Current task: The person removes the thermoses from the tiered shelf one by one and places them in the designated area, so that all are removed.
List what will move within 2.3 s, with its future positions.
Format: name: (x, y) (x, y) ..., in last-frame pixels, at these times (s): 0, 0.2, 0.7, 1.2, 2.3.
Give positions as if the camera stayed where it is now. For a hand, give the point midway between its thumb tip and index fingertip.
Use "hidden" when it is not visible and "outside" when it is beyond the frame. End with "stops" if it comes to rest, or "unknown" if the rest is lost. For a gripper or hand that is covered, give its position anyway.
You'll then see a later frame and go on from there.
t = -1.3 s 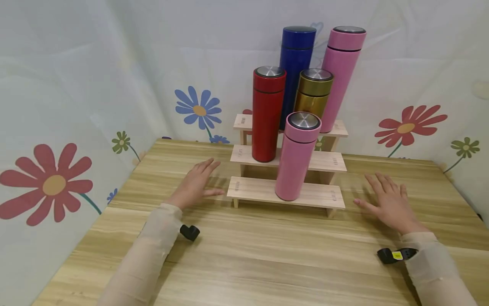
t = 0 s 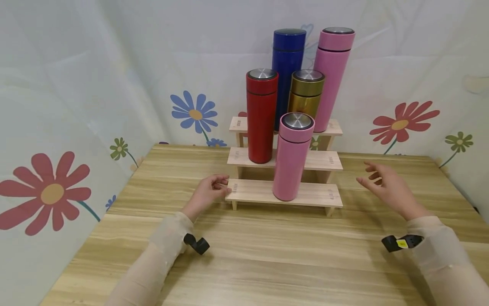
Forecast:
right hand: (352, 169) (352, 166) (355, 151) (361, 127) (361, 57)

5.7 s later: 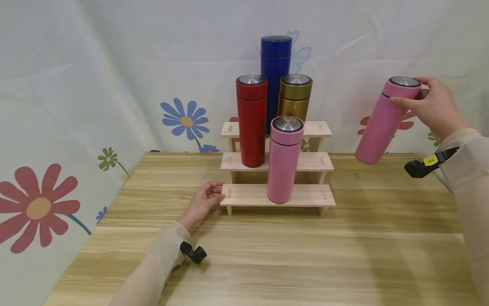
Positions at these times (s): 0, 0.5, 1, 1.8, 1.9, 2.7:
pink thermos: hidden (397, 142) (400, 154) stops

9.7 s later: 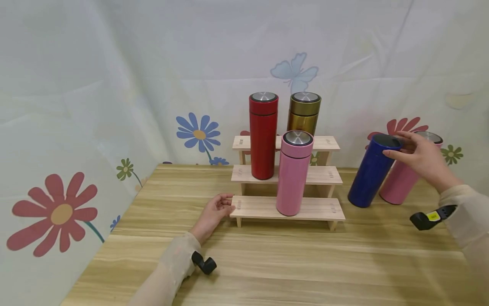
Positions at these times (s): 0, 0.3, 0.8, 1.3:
right hand: (380, 141) (384, 129) (375, 107) (355, 100)

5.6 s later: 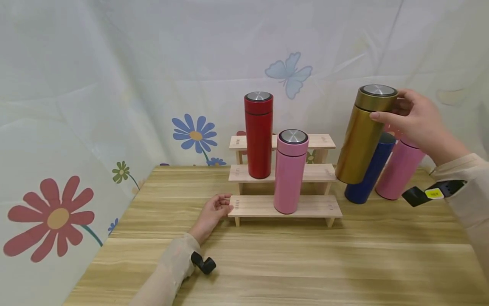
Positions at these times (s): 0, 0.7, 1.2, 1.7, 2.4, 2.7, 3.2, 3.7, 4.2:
gold thermos: hidden (392, 152) (403, 168) (411, 184) stops

